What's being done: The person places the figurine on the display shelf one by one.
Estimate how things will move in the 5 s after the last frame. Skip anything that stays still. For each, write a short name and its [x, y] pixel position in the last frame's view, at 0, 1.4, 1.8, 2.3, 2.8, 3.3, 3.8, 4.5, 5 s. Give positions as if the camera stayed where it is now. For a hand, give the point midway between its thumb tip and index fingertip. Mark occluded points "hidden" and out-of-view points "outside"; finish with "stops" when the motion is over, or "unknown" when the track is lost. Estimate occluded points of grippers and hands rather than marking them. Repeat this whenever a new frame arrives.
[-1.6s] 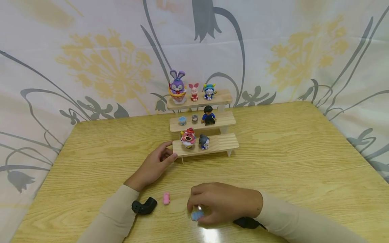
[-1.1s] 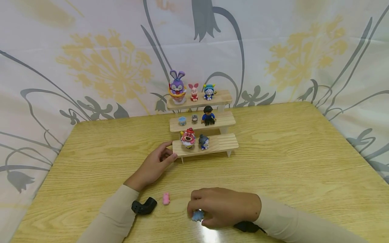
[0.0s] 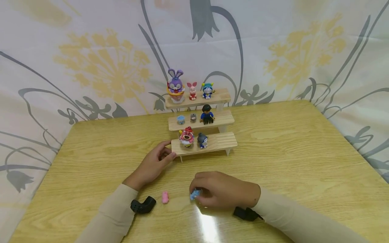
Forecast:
small light blue figurine: [195, 194] [215, 142] [217, 140] [217, 138] [212, 139] [211, 140] [216, 136] stops
right hand: [195, 195] [213, 143] [214, 140] [214, 139] [211, 141] [210, 141] [215, 137] stops

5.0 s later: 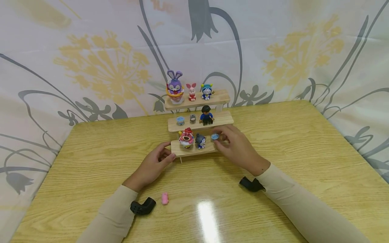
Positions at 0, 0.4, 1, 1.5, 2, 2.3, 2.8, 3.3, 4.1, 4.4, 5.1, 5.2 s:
small pink figurine: [165, 199] [165, 199] [165, 199] [165, 199] [165, 199] [165, 199] [165, 199] [165, 199] [165, 200] [167, 200] [173, 201] [174, 201]
right hand: [215, 137] [214, 137] [200, 158] [194, 165] [191, 170] [189, 171] [182, 177] [171, 193] [165, 201] [167, 203] [172, 204] [174, 204]

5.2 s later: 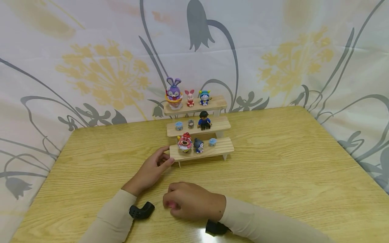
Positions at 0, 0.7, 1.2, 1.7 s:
small pink figurine: [173, 205] [181, 199] [193, 181] [211, 152]
right hand: [172, 208] [180, 199] [192, 182] [208, 154]

